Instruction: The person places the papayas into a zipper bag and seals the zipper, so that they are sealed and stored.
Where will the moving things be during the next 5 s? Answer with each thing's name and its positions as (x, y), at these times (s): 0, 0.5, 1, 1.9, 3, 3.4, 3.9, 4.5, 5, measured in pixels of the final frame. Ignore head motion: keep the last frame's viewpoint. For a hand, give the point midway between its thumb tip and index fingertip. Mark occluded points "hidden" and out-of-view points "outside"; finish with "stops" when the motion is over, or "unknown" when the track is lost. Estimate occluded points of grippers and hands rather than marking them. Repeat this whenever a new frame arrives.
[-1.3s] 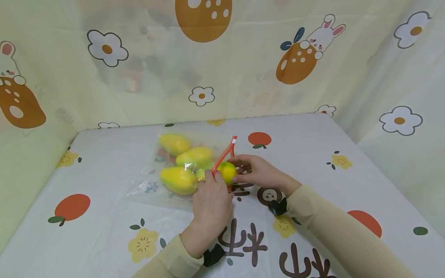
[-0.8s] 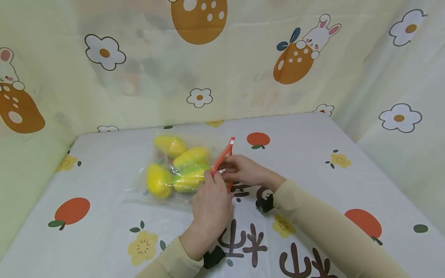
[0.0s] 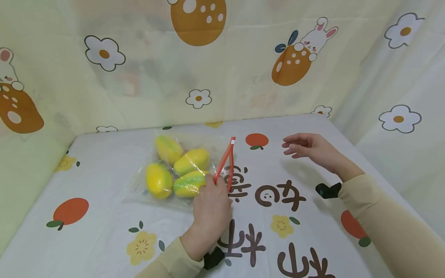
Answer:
clear zipper bag with red seal: (185, 169) (185, 169) (185, 171) (189, 173) (198, 179) stops
yellow-green papaya: (191, 185) (191, 185) (192, 185) (200, 186) (202, 190) (202, 190) (202, 190) (206, 193) (208, 193)
yellow papaya: (159, 181) (159, 180) (158, 179) (164, 190) (176, 200) stops
yellow papaya: (191, 161) (192, 162) (191, 161) (192, 164) (195, 173) (195, 173) (195, 173) (194, 177) (195, 177)
yellow papaya: (169, 149) (169, 150) (169, 149) (165, 156) (160, 150) (160, 150) (160, 150) (160, 151) (157, 152)
left hand: (232, 191) (229, 193) (227, 196) (253, 171) (233, 136) (234, 136) (233, 133) (231, 131) (230, 130)
right hand: (290, 144) (276, 136) (242, 144) (235, 139) (236, 140) (236, 141) (238, 152) (243, 172) (249, 194)

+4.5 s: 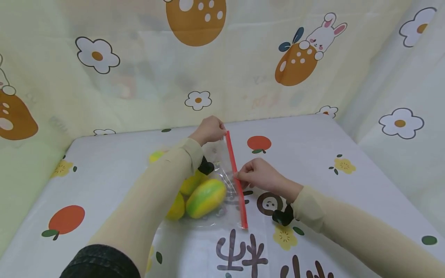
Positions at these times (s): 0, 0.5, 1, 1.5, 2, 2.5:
yellow-green papaya: (206, 198) (207, 199) (208, 199) (209, 199) (218, 198) hidden
yellow papaya: (193, 182) (193, 183) (194, 182) (195, 181) (204, 174) hidden
yellow papaya: (157, 157) (153, 158) (155, 158) (155, 158) (182, 163) hidden
left hand: (231, 134) (230, 133) (231, 132) (234, 134) (222, 129) unknown
right hand: (244, 179) (250, 203) (254, 223) (244, 184) (254, 179) unknown

